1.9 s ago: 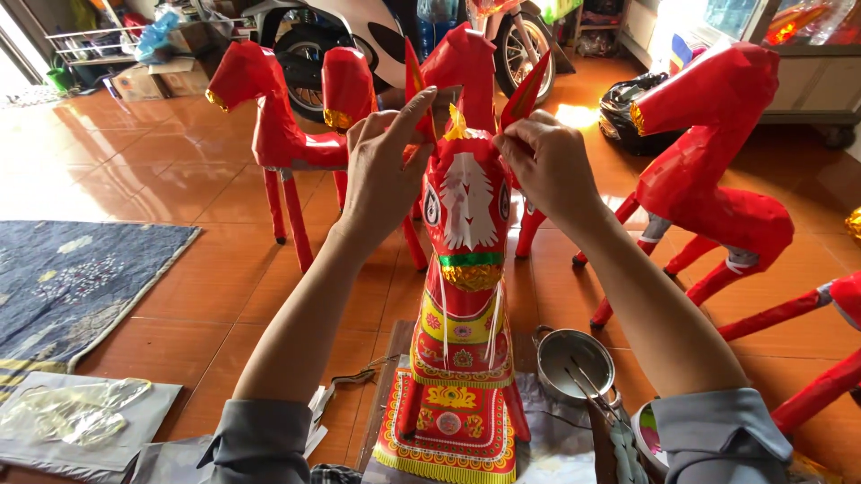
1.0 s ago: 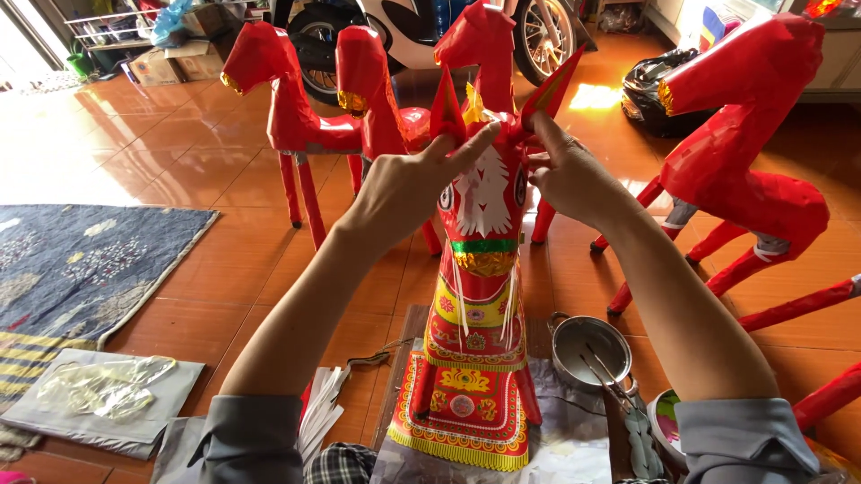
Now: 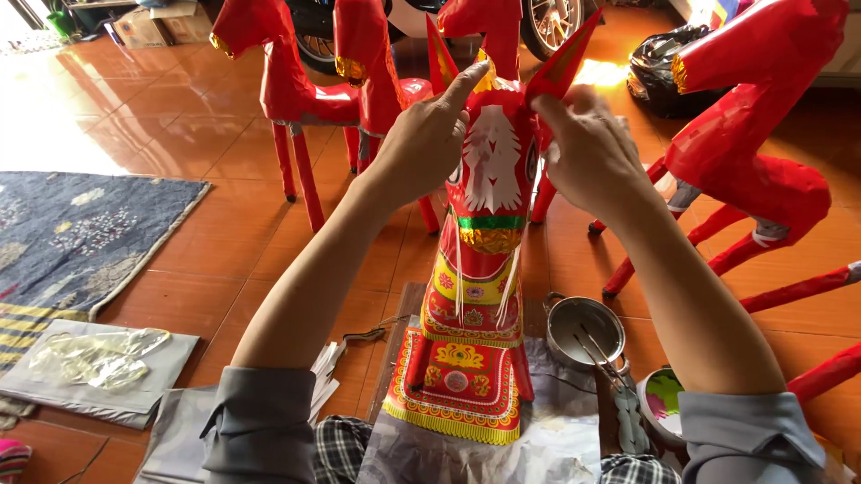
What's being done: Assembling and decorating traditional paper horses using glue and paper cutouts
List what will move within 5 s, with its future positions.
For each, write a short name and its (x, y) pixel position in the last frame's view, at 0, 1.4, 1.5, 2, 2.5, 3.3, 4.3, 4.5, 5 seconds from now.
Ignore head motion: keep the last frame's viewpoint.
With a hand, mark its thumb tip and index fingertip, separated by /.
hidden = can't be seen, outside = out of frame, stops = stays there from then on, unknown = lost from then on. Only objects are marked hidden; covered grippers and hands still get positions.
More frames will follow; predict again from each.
left hand: (448, 125)/(482, 63) (483, 134)/(486, 104) (470, 133)/(484, 84) (460, 92)/(471, 47) (424, 206)/(433, 191) (443, 202)/(461, 186) (421, 204)/(446, 194) (407, 238)/(412, 228) (427, 410)/(434, 409)
right hand: (565, 151)/(531, 106) (532, 138)/(529, 140) (528, 127)/(531, 138) (524, 118)/(526, 102) (530, 218)/(523, 202) (531, 215)/(511, 198) (531, 216)/(513, 198) (561, 267)/(561, 251) (698, 431)/(696, 428)

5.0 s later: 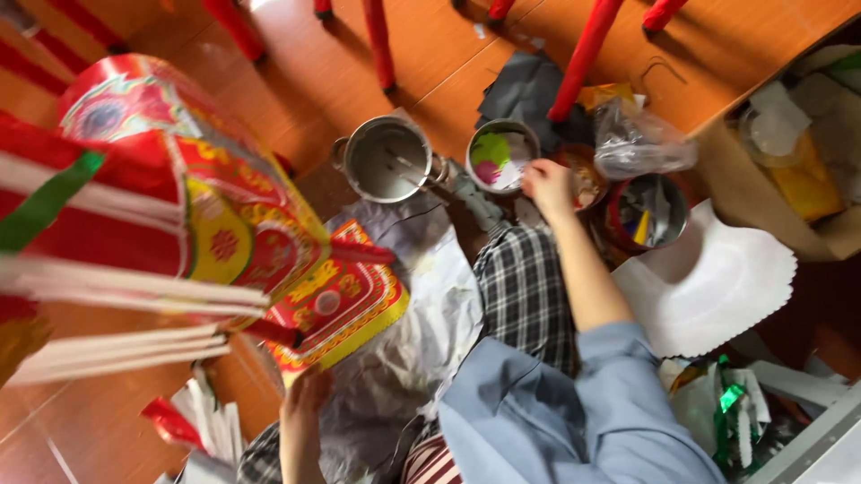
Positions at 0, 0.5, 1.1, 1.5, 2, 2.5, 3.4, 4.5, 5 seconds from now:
green paper flower: (490, 152) (490, 152) (421, 310) (376, 336) (410, 322) (363, 328) (398, 323) (351, 350) (345, 340)
green paper flower: hidden hidden hidden hidden hidden (439, 302) (456, 283) (593, 246) (593, 246)
thin wooden glue stick: (418, 184) (418, 184) (418, 184) (418, 184) (418, 184) (418, 184) (418, 184) (391, 215) (418, 219)
left hand: (308, 381)/(317, 367) (340, 382)/(345, 367) (401, 333)/(399, 314) (363, 336)/(368, 327) (376, 340)/(357, 323) (362, 338)/(339, 322) (397, 330)/(389, 322) (341, 353)/(347, 347) (341, 342)/(347, 332)
right hand: (525, 170)/(522, 169) (511, 143)/(508, 144) (417, 291)/(422, 294) (387, 316)/(379, 311) (395, 323)/(398, 318) (408, 308)/(418, 299) (446, 292)/(437, 275) (413, 244)/(406, 225) (415, 210)/(407, 209)

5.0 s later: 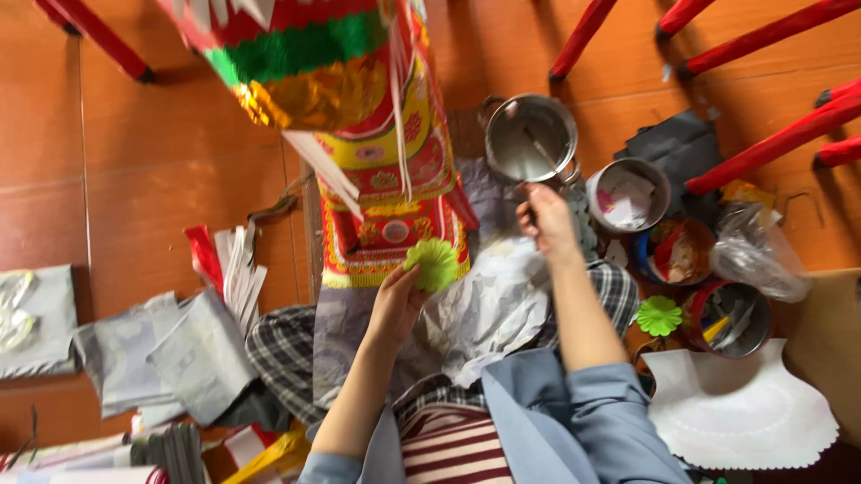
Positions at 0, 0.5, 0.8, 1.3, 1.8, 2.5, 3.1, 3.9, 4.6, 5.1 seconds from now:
green paper flower: (430, 265) (509, 278) (692, 311) (709, 333) (709, 333) (709, 333) (683, 324) (660, 345) stops
white paper flower: hidden hidden hidden hidden (671, 293) (519, 307) (516, 299) (491, 299) (468, 288) (473, 300)
thin wooden glue stick: (527, 202) (530, 189) (532, 181) stops
left hand: (418, 265)/(425, 260) (488, 281)/(495, 269) (508, 294)/(514, 281) (495, 291)/(502, 286) (493, 293)/(502, 289) (524, 313)/(520, 289) (522, 304)/(519, 288) (487, 308)/(475, 272) (459, 295)/(439, 262) (467, 308)/(445, 266)
right hand: (531, 192)/(524, 187) (514, 282)/(523, 245) (688, 322)/(702, 301) (636, 298)/(639, 302) (682, 300)/(680, 303) (631, 304)/(638, 289) (633, 325)/(630, 330) (490, 307)/(493, 302) (487, 314)/(487, 307) (475, 303)/(479, 302)

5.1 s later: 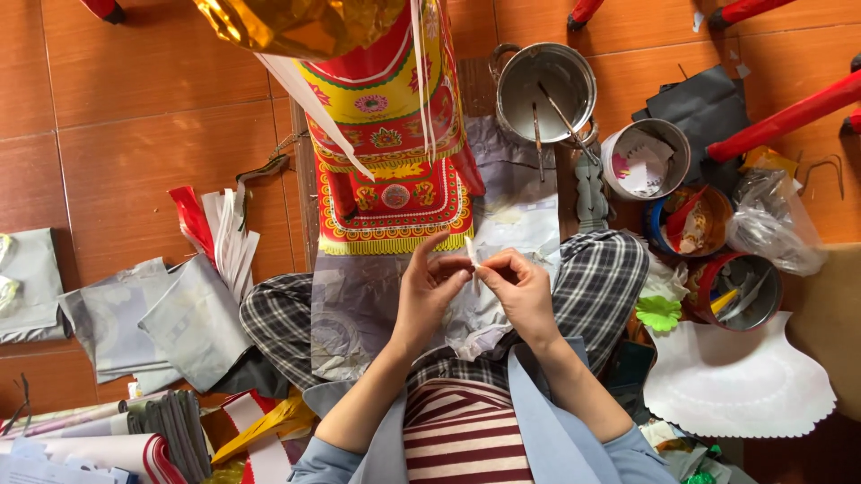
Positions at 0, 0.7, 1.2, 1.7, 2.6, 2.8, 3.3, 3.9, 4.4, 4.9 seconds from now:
white paper flower: (474, 266) (463, 270) (384, 235) (469, 244) (441, 248) (436, 250) (410, 226) (426, 224) (441, 231) (449, 233)
stack of white paper flowers: hidden hidden (545, 252) (511, 256) (667, 283) stops
thin wooden glue stick: (538, 141) (538, 141) (538, 141) (538, 141) (538, 141) (531, 119) (507, 144) (506, 202) (505, 265) (512, 252)
left hand: (467, 274)/(444, 230) (447, 266)/(427, 220) (371, 249)/(360, 237) (471, 247)/(479, 257) (440, 252)/(432, 268) (430, 250)/(426, 268) (406, 236)/(410, 249) (403, 224)/(414, 217) (419, 232)/(430, 224) (427, 231)/(439, 229)
right hand: (476, 269)/(479, 268) (479, 277)/(487, 281) (580, 249)/(579, 249) (476, 296)/(474, 278) (589, 179)/(595, 172) (520, 146)/(535, 126) (513, 180)/(509, 168) (539, 266)/(524, 248) (545, 298)/(527, 276) (550, 282)/(541, 265)

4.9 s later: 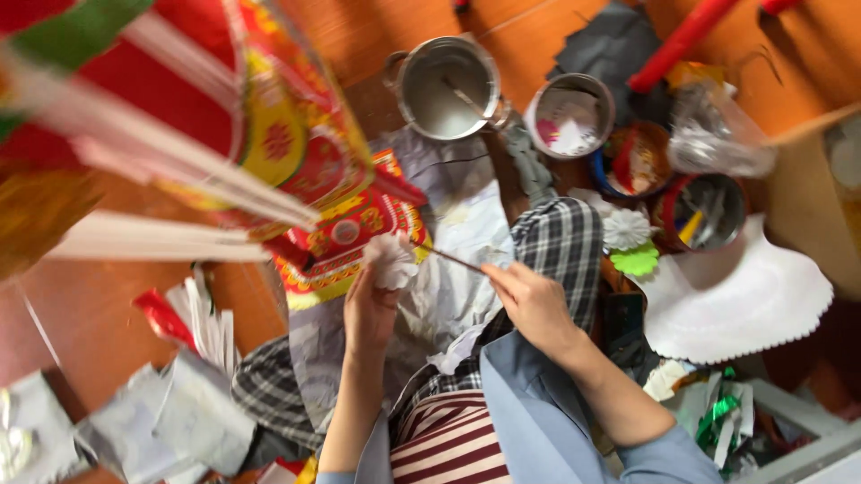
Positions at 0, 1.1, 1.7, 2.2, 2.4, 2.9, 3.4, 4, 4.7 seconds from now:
white paper flower: (390, 261) (399, 272) (412, 279) (412, 303) (399, 314) (418, 313) (411, 304) (404, 288) (416, 294)
small pink paper flower: (546, 130) (546, 130) (546, 144) (411, 275) (398, 289) (412, 289) (464, 210) (382, 299) (391, 286)
thin wooden glue stick: (455, 259) (470, 117) stops
left hand: (369, 266)/(379, 261) (378, 272)/(383, 265) (392, 282)/(399, 272) (397, 307)/(414, 297) (380, 314)/(398, 309) (404, 300)/(415, 298) (390, 299)/(404, 295) (383, 289)/(397, 280) (396, 293)/(408, 286)
right hand: (494, 280)/(481, 266) (549, 133)/(548, 126) (548, 144)/(548, 147) (419, 271)/(432, 285) (404, 290)/(428, 300) (416, 286)/(421, 283) (470, 194)/(466, 195) (396, 293)/(391, 297) (400, 282)/(396, 284)

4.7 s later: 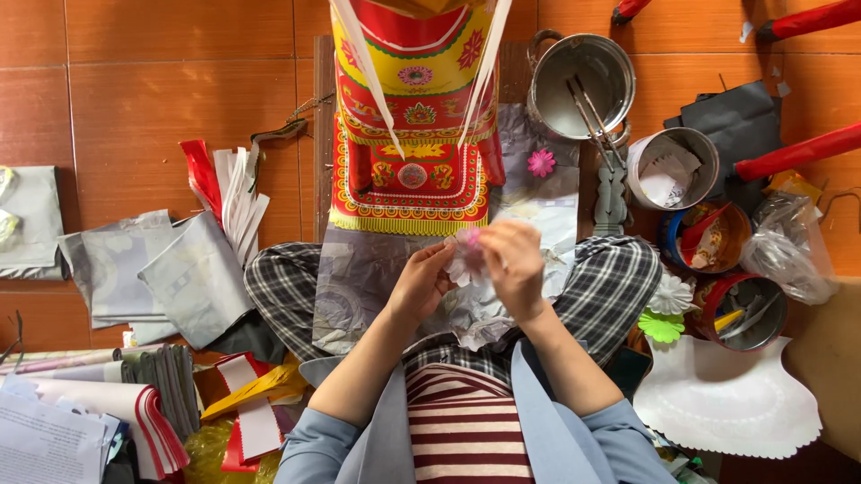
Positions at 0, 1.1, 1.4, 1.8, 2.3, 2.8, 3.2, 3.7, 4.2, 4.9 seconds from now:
white paper flower: (465, 259) (475, 257) (467, 254) (464, 249) (442, 225) (441, 215) (438, 214) (444, 210) stops
small pink paper flower: (472, 238) (474, 255) (471, 255) (469, 251) (443, 228) (441, 217) (438, 215) (444, 212) (446, 205) (447, 205)
thin wooden glue stick: (588, 121) (588, 121) (588, 121) (588, 121) (588, 121) (555, 131) (543, 149) (576, 117) (494, 247) (510, 252)
left hand: (449, 249)/(460, 248) (464, 242)/(476, 247) (487, 256)/(479, 244) (470, 252)/(465, 234) (437, 225)/(428, 203) (430, 222)/(433, 210) (426, 211)/(427, 216) (420, 204)/(435, 197) (424, 210)/(435, 201) (425, 213)/(436, 202)
right hand: (481, 238)/(478, 239) (474, 248)/(477, 238) (479, 243)/(483, 239) (470, 246)/(473, 240) (528, 179)/(530, 174) (565, 173)/(566, 148) (547, 170)/(545, 160) (583, 165)/(577, 153) (532, 273)/(520, 262) (541, 274)/(534, 265)

